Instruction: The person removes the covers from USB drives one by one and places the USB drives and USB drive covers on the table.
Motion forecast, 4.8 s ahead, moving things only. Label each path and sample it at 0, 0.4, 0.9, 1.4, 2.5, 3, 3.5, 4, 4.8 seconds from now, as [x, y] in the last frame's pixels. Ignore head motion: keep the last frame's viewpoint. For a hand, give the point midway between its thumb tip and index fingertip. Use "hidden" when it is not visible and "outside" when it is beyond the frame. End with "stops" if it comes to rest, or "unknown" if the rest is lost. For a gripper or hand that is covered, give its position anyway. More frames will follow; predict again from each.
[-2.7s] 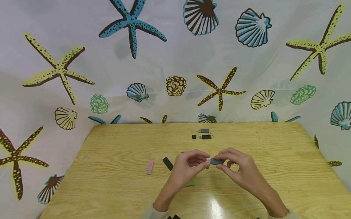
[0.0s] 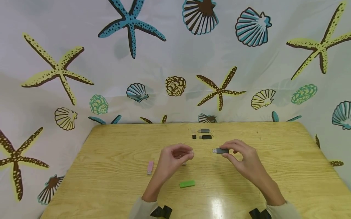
gray USB drive: [222, 151] [220, 148] [216, 146] [211, 143] [207, 144] stops
clear USB cap: [192, 153] [193, 147] stops
left hand: [182, 148] [183, 144] [183, 142] [184, 139] [185, 140] [185, 140] [182, 140] [177, 144] [173, 154]
right hand: [208, 147] [206, 145] [203, 142] [199, 140] [195, 140] [195, 140] [198, 139] [198, 142] [197, 149]

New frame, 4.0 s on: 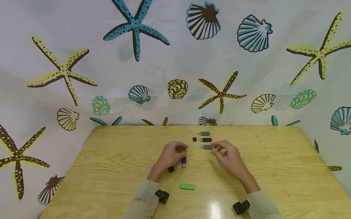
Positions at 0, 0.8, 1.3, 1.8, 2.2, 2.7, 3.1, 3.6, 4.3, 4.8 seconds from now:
purple USB drive: [184, 161] [182, 163] [185, 165] [192, 164] [198, 166] [198, 165] [198, 168] [197, 164] [200, 163] [202, 162]
clear USB cap: [184, 166] [186, 167] [191, 167] [200, 164] [202, 163] [202, 161] [200, 160] [198, 157] [195, 158] [195, 160]
left hand: [178, 146] [173, 156] [176, 159] [182, 159] [186, 161] [188, 158] [187, 158] [185, 154] [185, 153] [186, 156]
right hand: [199, 144] [198, 151] [193, 154] [189, 158] stops

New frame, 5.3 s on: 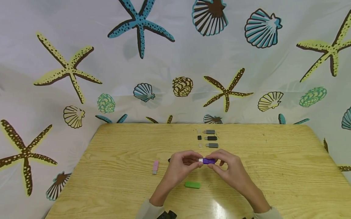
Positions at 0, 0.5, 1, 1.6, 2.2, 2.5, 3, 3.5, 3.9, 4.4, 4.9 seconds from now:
purple USB drive: [208, 161] [208, 162] [208, 162] [207, 163] [219, 154] [228, 149] [229, 148] [225, 149] [220, 150] [217, 151] [215, 151]
clear USB cap: [201, 161] [201, 161] [200, 162] [199, 162] [183, 152] [179, 150] [186, 154] [188, 155] [194, 155] [198, 153] [200, 152]
left hand: [191, 156] [191, 156] [191, 157] [189, 157] [175, 148] [171, 145] [177, 149] [180, 150] [184, 149] [188, 148] [190, 146]
right hand: [195, 157] [195, 158] [196, 158] [195, 158] [205, 151] [214, 146] [215, 145] [211, 146] [206, 146] [204, 147] [202, 147]

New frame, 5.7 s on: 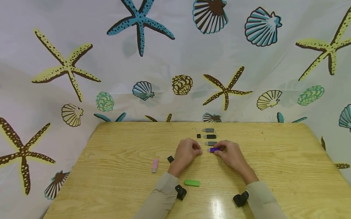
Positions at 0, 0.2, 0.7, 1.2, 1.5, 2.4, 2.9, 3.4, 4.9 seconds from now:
green USB drive: [194, 183] [194, 183] [194, 183] [194, 183] [194, 183] [195, 184] [194, 184] [199, 175] [203, 163]
green USB cap: [186, 182] [186, 182] [186, 182] [186, 182] [186, 182] [187, 182] [187, 182] [192, 176] [196, 163]
left hand: [190, 145] [190, 145] [190, 144] [190, 144] [188, 148] [182, 171] [182, 177] [187, 169] [188, 157]
right hand: [201, 145] [201, 146] [201, 145] [201, 144] [201, 146] [201, 149] [199, 151] [193, 155] [193, 156]

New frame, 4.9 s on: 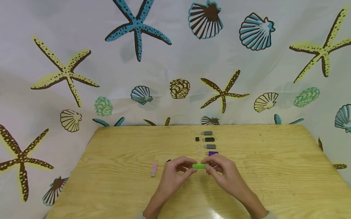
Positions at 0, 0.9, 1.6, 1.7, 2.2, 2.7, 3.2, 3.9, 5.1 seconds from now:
green USB drive: [202, 166] [211, 160] [210, 164] [210, 164] [225, 156] [225, 155] [221, 158] [216, 158] [213, 161]
green USB cap: [195, 166] [203, 160] [202, 163] [202, 163] [192, 157] [191, 156] [194, 160] [198, 160] [200, 161]
left hand: [186, 160] [194, 155] [193, 158] [193, 158] [184, 153] [183, 152] [185, 155] [188, 154] [190, 156]
right hand: [191, 159] [198, 156] [198, 158] [198, 159] [210, 153] [212, 152] [208, 154] [204, 154] [201, 156]

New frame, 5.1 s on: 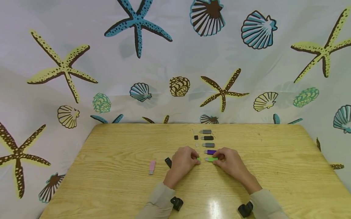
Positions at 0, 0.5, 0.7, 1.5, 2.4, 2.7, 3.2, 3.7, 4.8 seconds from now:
black USB drive: [168, 162] [168, 162] [168, 162] [168, 162] [168, 162] [170, 164] [170, 165] [174, 166] [195, 167]
left hand: [189, 154] [189, 154] [188, 154] [183, 157] [171, 154] [166, 155] [161, 158] [164, 161] [182, 162]
right hand: [200, 155] [200, 155] [200, 154] [203, 150] [200, 150] [198, 151] [194, 154] [188, 157] [185, 160]

